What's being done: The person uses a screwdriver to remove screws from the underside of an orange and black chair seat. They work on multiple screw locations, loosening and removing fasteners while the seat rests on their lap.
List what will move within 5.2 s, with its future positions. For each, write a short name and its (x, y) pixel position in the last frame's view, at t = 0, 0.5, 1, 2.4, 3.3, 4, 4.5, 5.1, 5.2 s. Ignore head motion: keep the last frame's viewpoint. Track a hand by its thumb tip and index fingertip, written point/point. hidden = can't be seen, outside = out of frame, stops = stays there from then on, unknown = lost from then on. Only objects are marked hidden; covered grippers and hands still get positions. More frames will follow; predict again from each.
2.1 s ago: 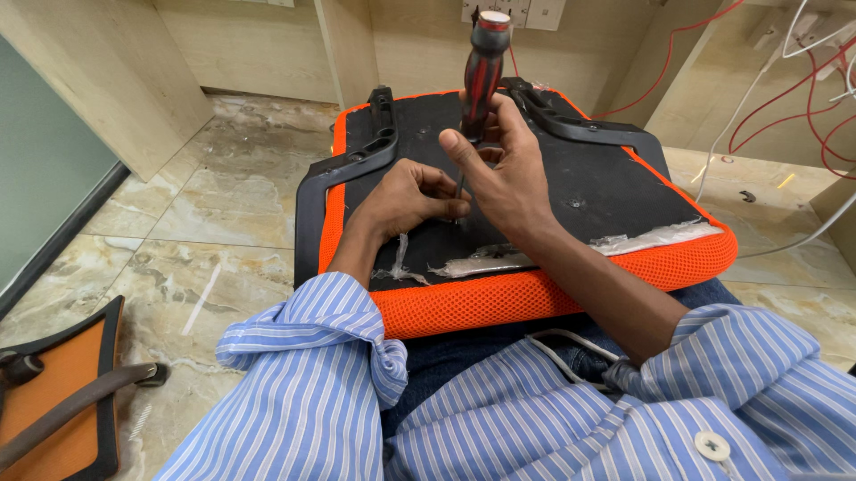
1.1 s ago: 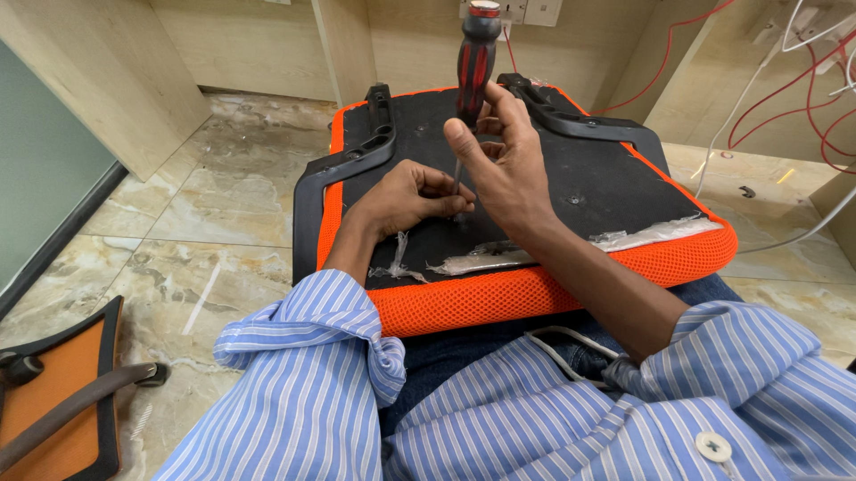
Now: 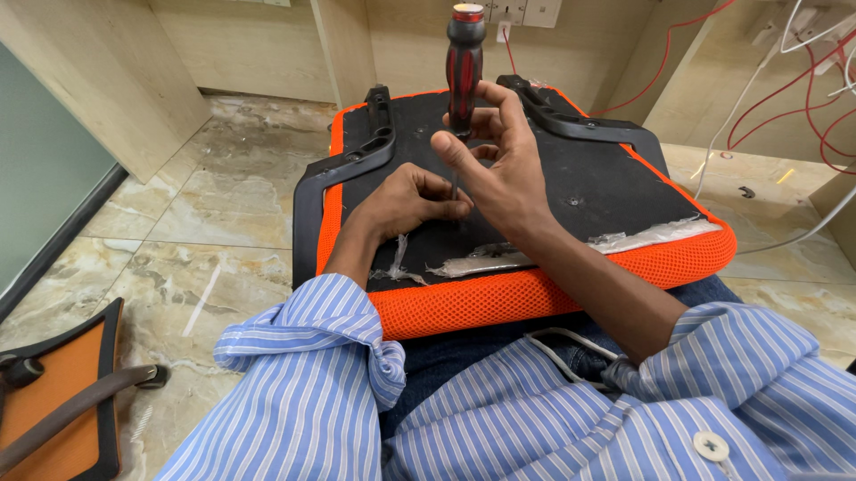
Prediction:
red and black screwdriver: (460, 112) (462, 107) (466, 110) (482, 116) (486, 114) (468, 106) stops
left hand: (466, 212)/(465, 207) (462, 198)/(473, 194) (464, 207)/(464, 199) (463, 210)/(459, 197) (462, 214)/(462, 202) (459, 200)/(474, 197) (465, 208)/(459, 201) (463, 193)/(466, 187) (464, 197)/(464, 189)
right hand: (439, 142)/(467, 93) (458, 124)/(468, 86) (446, 136)/(477, 76) (440, 137)/(468, 95) (442, 134)/(464, 91) (454, 129)/(466, 90) (448, 133)/(464, 92) (458, 126)/(478, 81) (447, 132)/(471, 84)

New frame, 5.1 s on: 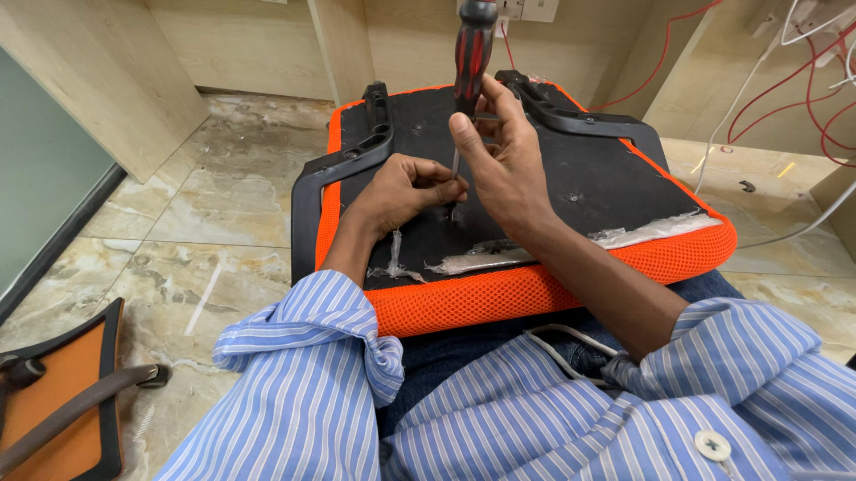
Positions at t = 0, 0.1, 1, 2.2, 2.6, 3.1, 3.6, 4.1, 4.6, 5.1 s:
red and black screwdriver: (465, 99) (465, 100) (474, 108) (448, 104) (419, 110) (465, 105) (473, 104) (465, 107) (466, 100) (482, 120)
left hand: (462, 191)/(464, 185) (463, 195)/(463, 187) (463, 206)/(458, 195) (466, 208)/(456, 193) (463, 193)/(475, 188) (468, 205)/(473, 194) (463, 206)/(460, 193) (460, 202)/(456, 191) (460, 187)/(471, 181) (463, 202)/(459, 191)
right hand: (456, 122)/(475, 77) (445, 129)/(468, 80) (446, 134)/(477, 84) (463, 120)/(466, 81) (452, 120)/(458, 89) (451, 123)/(476, 91) (444, 126)/(462, 93) (436, 133)/(452, 90) (469, 114)/(471, 73) (432, 144)/(461, 79)

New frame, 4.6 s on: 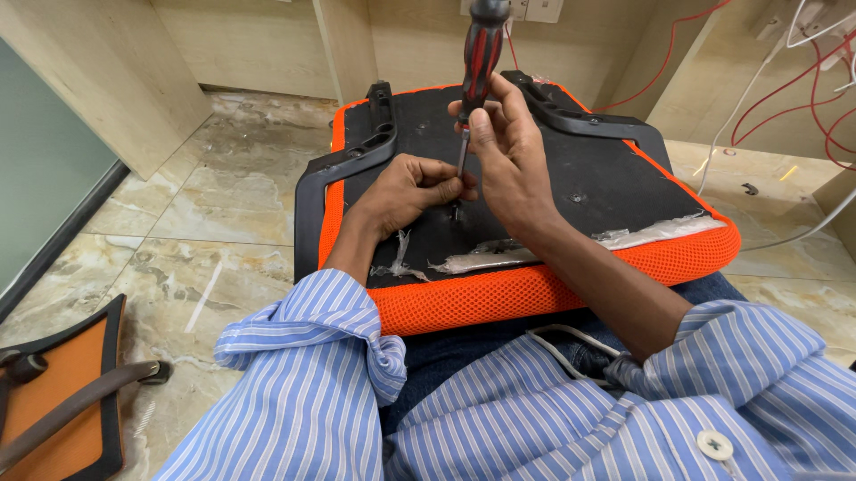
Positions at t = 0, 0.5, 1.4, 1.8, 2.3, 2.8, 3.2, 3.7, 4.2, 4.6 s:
red and black screwdriver: (472, 99) (488, 119) (486, 98) (482, 98) (457, 103) (488, 105) (495, 104) (509, 104) (515, 111) (589, 106)
left hand: (465, 186)/(476, 181) (468, 201)/(464, 191) (461, 190)/(480, 181) (465, 193)/(476, 190) (468, 196)/(470, 188) (473, 203)/(471, 192) (468, 209)/(475, 190) (465, 201)/(478, 186) (463, 187)/(478, 187) (510, 164)/(524, 163)
right hand: (476, 113)/(478, 72) (438, 143)/(468, 78) (479, 115)/(494, 67) (461, 120)/(491, 63) (471, 119)/(474, 74) (453, 124)/(479, 80) (480, 115)/(492, 72) (490, 106)/(507, 76) (488, 110)/(509, 82) (558, 114)/(578, 92)

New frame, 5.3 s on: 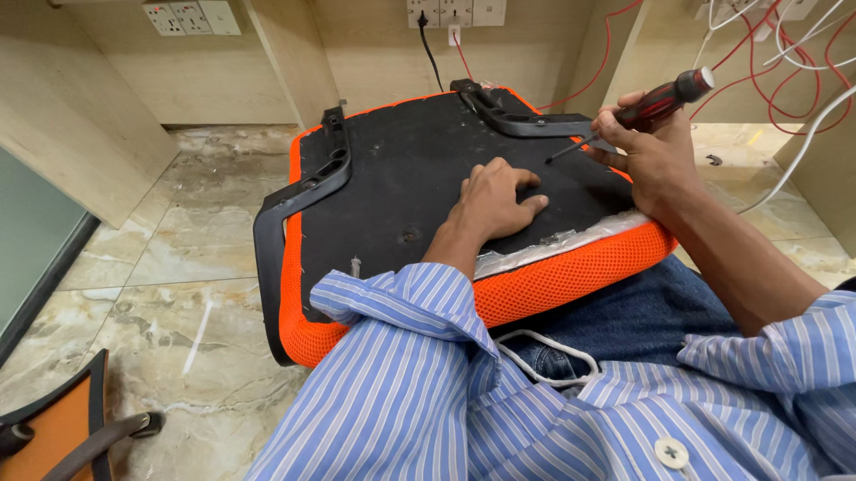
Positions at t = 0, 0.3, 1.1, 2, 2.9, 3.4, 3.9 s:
red and black screwdriver: (629, 118) (620, 117) (611, 119) (533, 112) (550, 107) stops
right hand: (604, 119)/(627, 106) (602, 114)/(634, 83) (587, 124)/(615, 89) (505, 135)/(540, 78) (517, 130)/(538, 97) (532, 117)/(541, 80) (528, 122)/(546, 88)

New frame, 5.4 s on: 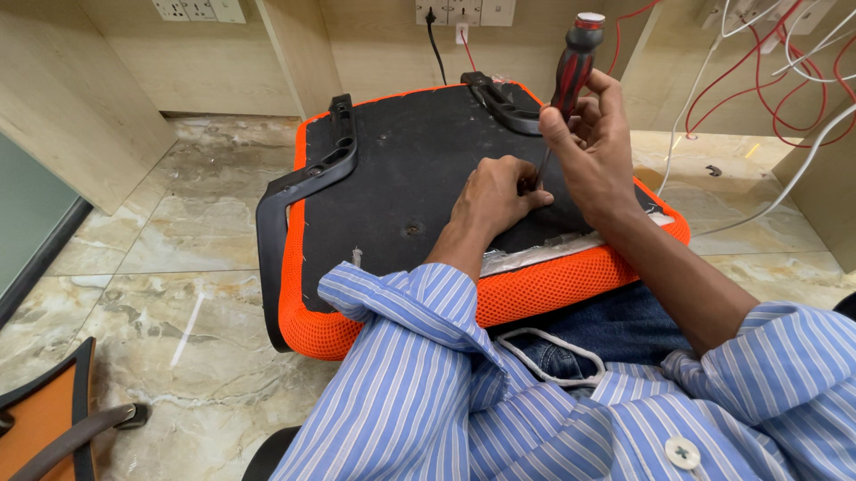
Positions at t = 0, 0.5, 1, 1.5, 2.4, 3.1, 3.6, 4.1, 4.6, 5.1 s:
left hand: (550, 201)/(534, 189) (550, 201)/(534, 192) (550, 200)/(534, 188) (550, 201)/(535, 189) (544, 193)/(540, 183) (534, 184)/(543, 176) (552, 195)/(530, 187) (541, 181)/(545, 176) (555, 194)/(533, 184) (545, 186)/(541, 175)
right hand: (543, 115)/(571, 75) (556, 118)/(579, 75) (548, 118)/(569, 73) (533, 128)/(563, 77) (549, 116)/(565, 73) (549, 111)/(562, 74) (525, 128)/(564, 77) (543, 115)/(573, 71) (535, 121)/(551, 89) (537, 119)/(553, 88)

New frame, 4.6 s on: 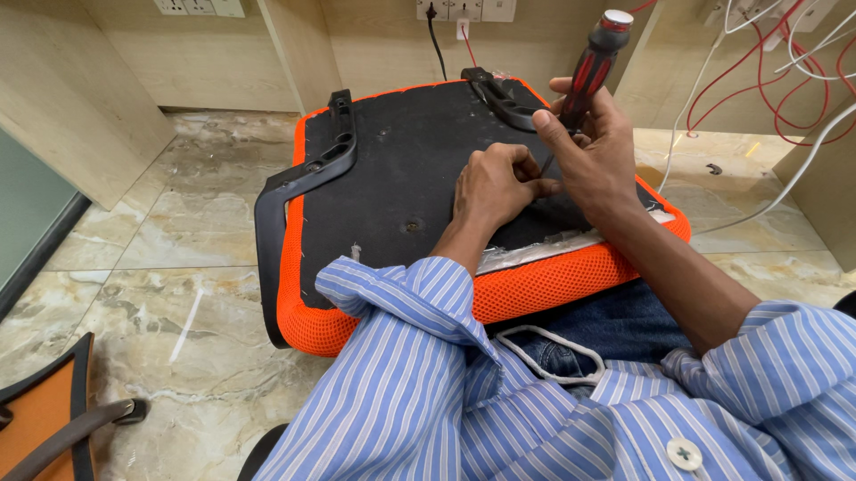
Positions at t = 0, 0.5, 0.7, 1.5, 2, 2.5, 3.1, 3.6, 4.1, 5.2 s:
red and black screwdriver: (574, 108) (563, 103) (568, 103) (583, 107) (561, 98) (562, 97) (561, 99) (562, 97) (557, 96) (566, 100)
right hand: (537, 118)/(554, 86) (539, 116)/(556, 86) (543, 112)/(556, 87) (540, 112)/(562, 81) (540, 117)/(579, 58) (547, 111)/(564, 80) (560, 107)/(573, 67) (556, 102)/(576, 67) (539, 120)/(575, 80) (555, 113)/(574, 81)

